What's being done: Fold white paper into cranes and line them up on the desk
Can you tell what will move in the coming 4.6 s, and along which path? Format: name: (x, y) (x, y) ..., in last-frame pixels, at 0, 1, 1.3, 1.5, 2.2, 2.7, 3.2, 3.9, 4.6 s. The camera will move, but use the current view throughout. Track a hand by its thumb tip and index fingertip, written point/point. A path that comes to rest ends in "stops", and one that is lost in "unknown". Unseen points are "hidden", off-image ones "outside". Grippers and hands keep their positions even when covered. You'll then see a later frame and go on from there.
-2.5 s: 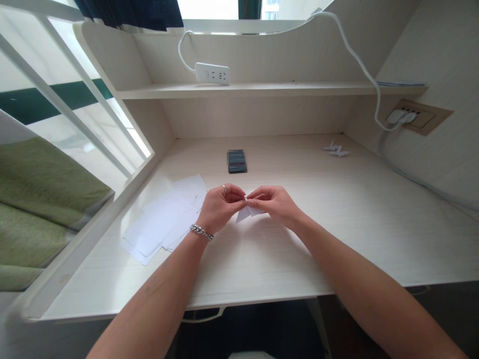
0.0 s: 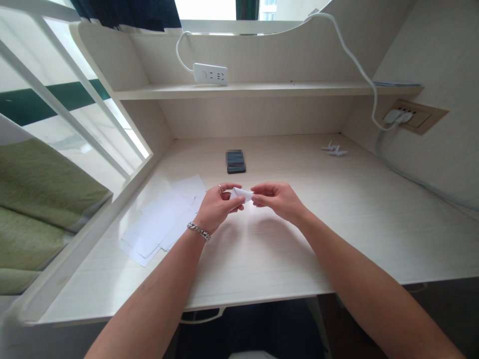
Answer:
small folded white paper: (242, 195) (242, 202) (242, 201) (242, 201) (241, 201) (242, 202) (242, 201) (244, 204) (244, 205)
left hand: (247, 198)/(241, 189) (248, 193)/(247, 200) (247, 192)/(245, 199) (245, 189)/(244, 197) (246, 187)/(244, 199) (249, 194)/(246, 200) (244, 192)/(248, 194) (242, 195)/(245, 196) (249, 196)/(246, 201)
right hand: (252, 196)/(251, 192) (247, 200)/(247, 199) (247, 201)/(246, 200) (247, 201)/(245, 200) (244, 201)/(246, 201) stops

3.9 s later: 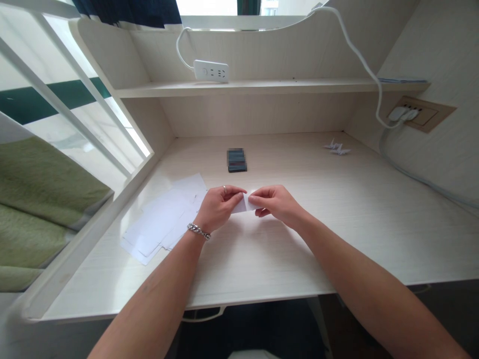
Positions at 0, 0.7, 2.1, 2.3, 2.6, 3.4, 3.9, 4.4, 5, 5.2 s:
left hand: (243, 194)/(246, 195) (250, 195)/(247, 200) (253, 201)/(249, 197) (252, 202)/(248, 198) (248, 198)/(244, 195) stops
right hand: (249, 198)/(248, 202) (249, 200)/(248, 203) (250, 200)/(248, 201) (250, 199)/(248, 201) (254, 195)/(252, 196) (254, 194)/(255, 198) (255, 199)/(256, 209) stops

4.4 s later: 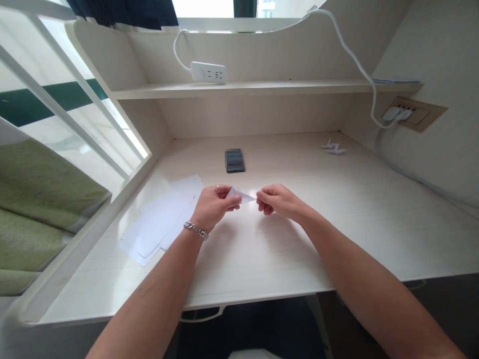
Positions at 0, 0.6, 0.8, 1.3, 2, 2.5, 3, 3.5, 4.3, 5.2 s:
small folded white paper: (239, 195) (239, 196) (240, 195) (239, 195) (242, 198) (246, 202) (246, 205) (233, 195) (249, 205) (240, 199)
left hand: (245, 198)/(242, 196) (246, 198)/(241, 197) (247, 198)/(242, 197) (246, 198)/(241, 196) (249, 203)/(246, 200) (255, 204)/(250, 199) (248, 195)/(245, 201) (234, 187)/(230, 190) (252, 196)/(249, 201) (243, 190)/(239, 194)

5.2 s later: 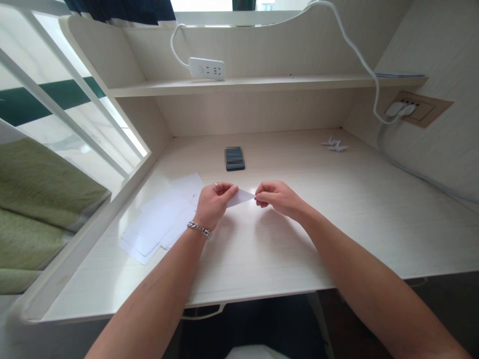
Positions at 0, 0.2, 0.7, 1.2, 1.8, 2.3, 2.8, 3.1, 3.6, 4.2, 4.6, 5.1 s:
small folded white paper: (239, 197) (240, 194) (242, 197) (254, 206) (254, 207) (253, 203) (252, 194) (246, 191) stops
left hand: (242, 188)/(238, 192) (240, 186)/(235, 189) (244, 188)/(239, 191) (247, 201)/(248, 204) (247, 201)/(247, 205) (249, 197)/(248, 204) (251, 198)/(246, 202) (253, 199)/(248, 200) (250, 198)/(246, 199) (250, 194)/(247, 190) (249, 190)/(249, 191) (248, 189)/(247, 189)
right hand: (257, 198)/(256, 201) (258, 192)/(258, 195) (253, 192)/(254, 194) (257, 191)/(259, 195) (258, 192)/(261, 196) (256, 187)/(259, 193) (251, 193)/(254, 198) (249, 195)/(250, 195) (248, 194)/(247, 195) stops

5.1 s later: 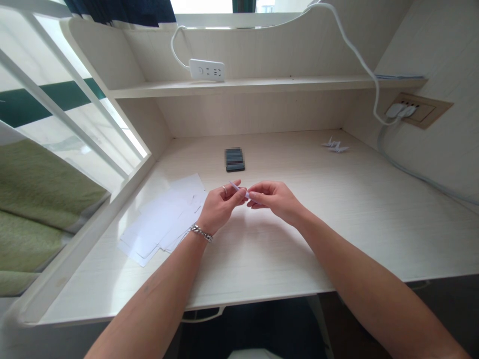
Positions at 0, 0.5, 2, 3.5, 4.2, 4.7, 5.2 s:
left hand: (248, 190)/(247, 191) (248, 191)/(248, 190) (246, 194)/(240, 178) (242, 194)/(242, 182) (250, 197)/(248, 185) (245, 185)/(248, 190) (245, 186)/(246, 188)
right hand: (248, 194)/(246, 195) (248, 196)/(246, 196) (249, 189)/(249, 188) (244, 200)/(245, 190) (254, 194)/(247, 190) (256, 195)/(245, 191) (258, 193)/(249, 191)

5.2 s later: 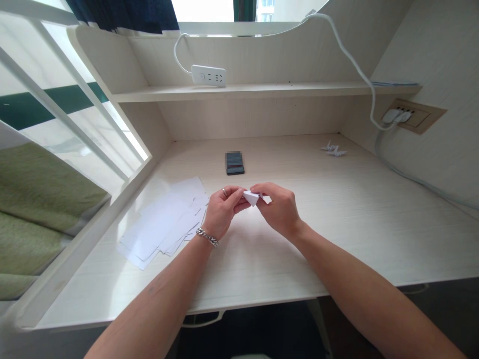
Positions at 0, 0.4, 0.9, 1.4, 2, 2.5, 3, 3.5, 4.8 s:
left hand: (245, 189)/(246, 192) (247, 193)/(243, 192) (247, 192)/(243, 190) (251, 198)/(245, 192) (251, 199)/(247, 188) (251, 200)/(246, 190) (253, 199)/(249, 194) (252, 195)/(250, 194) (250, 194)/(248, 194)
right hand: (258, 196)/(249, 194) (253, 193)/(252, 186) (256, 183)/(256, 184) (253, 190)/(253, 185) (251, 190)/(251, 184) (251, 191)/(249, 189) (250, 194)/(247, 191) stops

